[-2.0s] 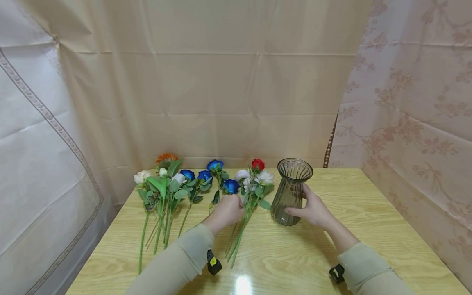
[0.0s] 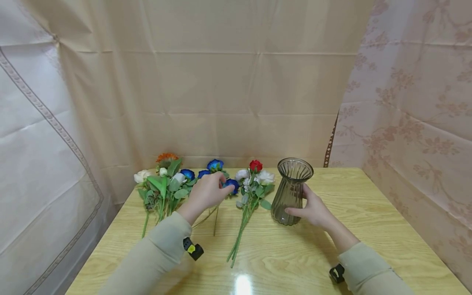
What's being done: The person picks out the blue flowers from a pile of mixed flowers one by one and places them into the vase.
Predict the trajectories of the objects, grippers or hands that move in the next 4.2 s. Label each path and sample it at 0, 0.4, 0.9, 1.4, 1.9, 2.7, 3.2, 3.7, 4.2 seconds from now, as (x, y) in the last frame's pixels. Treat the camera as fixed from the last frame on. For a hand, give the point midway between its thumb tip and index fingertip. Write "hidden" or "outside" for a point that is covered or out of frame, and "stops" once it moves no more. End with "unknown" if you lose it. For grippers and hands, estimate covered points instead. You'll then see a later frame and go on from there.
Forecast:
left hand: (231, 185) (227, 183) (221, 182) (220, 190) (220, 196) (221, 209) (219, 212) stops

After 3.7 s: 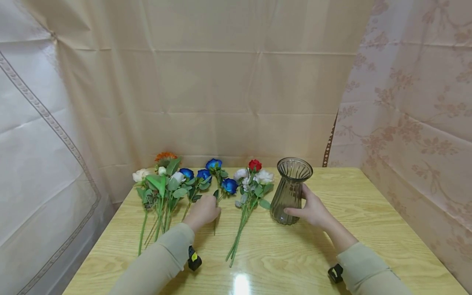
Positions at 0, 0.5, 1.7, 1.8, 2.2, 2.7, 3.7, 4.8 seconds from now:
blue rose: (218, 175) (217, 175) (219, 172) (218, 169) (222, 160) (223, 150) (221, 141) (220, 142)
left hand: (218, 211) (216, 210) (215, 205) (215, 204) (215, 198) (216, 193) stops
right hand: (289, 195) (289, 195) (289, 196) (289, 196) (289, 196) (289, 196) (289, 196) (299, 191)

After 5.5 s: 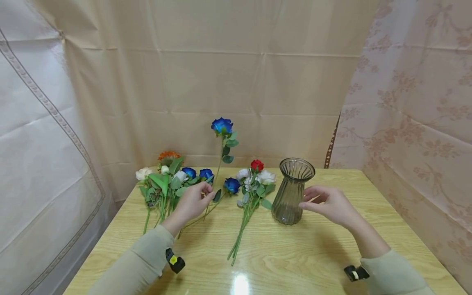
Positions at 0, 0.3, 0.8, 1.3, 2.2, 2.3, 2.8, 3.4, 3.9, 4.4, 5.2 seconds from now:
blue rose: (223, 143) (224, 144) (227, 147) (231, 148) (242, 153) (243, 154) (246, 156) (252, 159) (253, 161) (255, 159) (257, 148)
left hand: (215, 194) (215, 195) (216, 198) (219, 200) (227, 205) (227, 205) (230, 206) (234, 208) (235, 211) (236, 210) (231, 193)
right hand: (302, 200) (294, 206) (276, 209) (261, 205) (252, 191) (251, 189) (246, 187) (244, 184) (245, 186) (246, 185) (250, 177)

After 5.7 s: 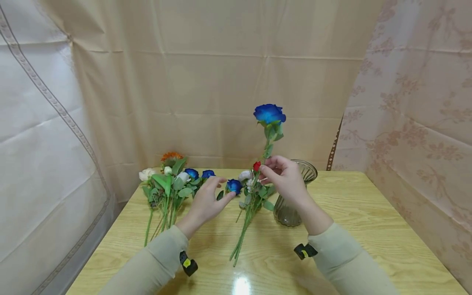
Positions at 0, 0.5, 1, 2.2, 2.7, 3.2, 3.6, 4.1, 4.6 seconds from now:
blue rose: (269, 138) (290, 123) (309, 111) (351, 97) (355, 94) (347, 100) (339, 108) (329, 122) (319, 133)
left hand: (233, 187) (235, 183) (240, 181) (260, 179) (267, 177) (269, 180) (271, 184) (271, 190) (269, 196)
right hand: (261, 168) (281, 153) (298, 141) (334, 123) (339, 121) (334, 127) (329, 135) (320, 146) (313, 159)

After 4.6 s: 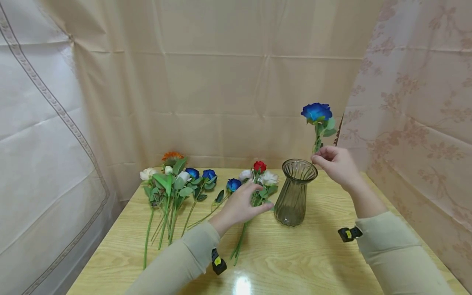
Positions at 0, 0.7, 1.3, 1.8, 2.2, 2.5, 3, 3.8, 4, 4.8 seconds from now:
blue rose: (319, 133) (309, 143) (302, 150) stops
left hand: (269, 196) (268, 203) (268, 201) (265, 192) (257, 182) (251, 180) (243, 181) (235, 189) (236, 191) (235, 197)
right hand: (313, 158) (307, 170) (309, 167) (316, 150) (317, 142) (311, 141) (303, 147) (307, 157) (309, 160) (307, 169)

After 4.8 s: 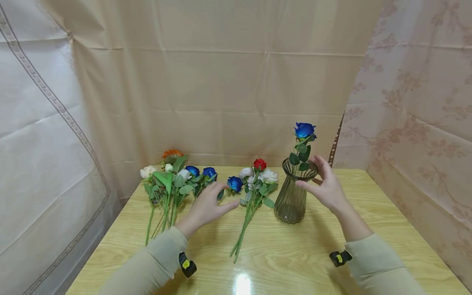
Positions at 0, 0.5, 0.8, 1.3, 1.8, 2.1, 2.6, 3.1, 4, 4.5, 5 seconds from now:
left hand: (235, 195) (233, 196) (230, 197) (225, 196) (221, 194) (220, 195) (217, 204) (213, 212) (208, 214) (210, 214) (212, 217)
right hand: (308, 167) (299, 173) (297, 176) (295, 180) stops

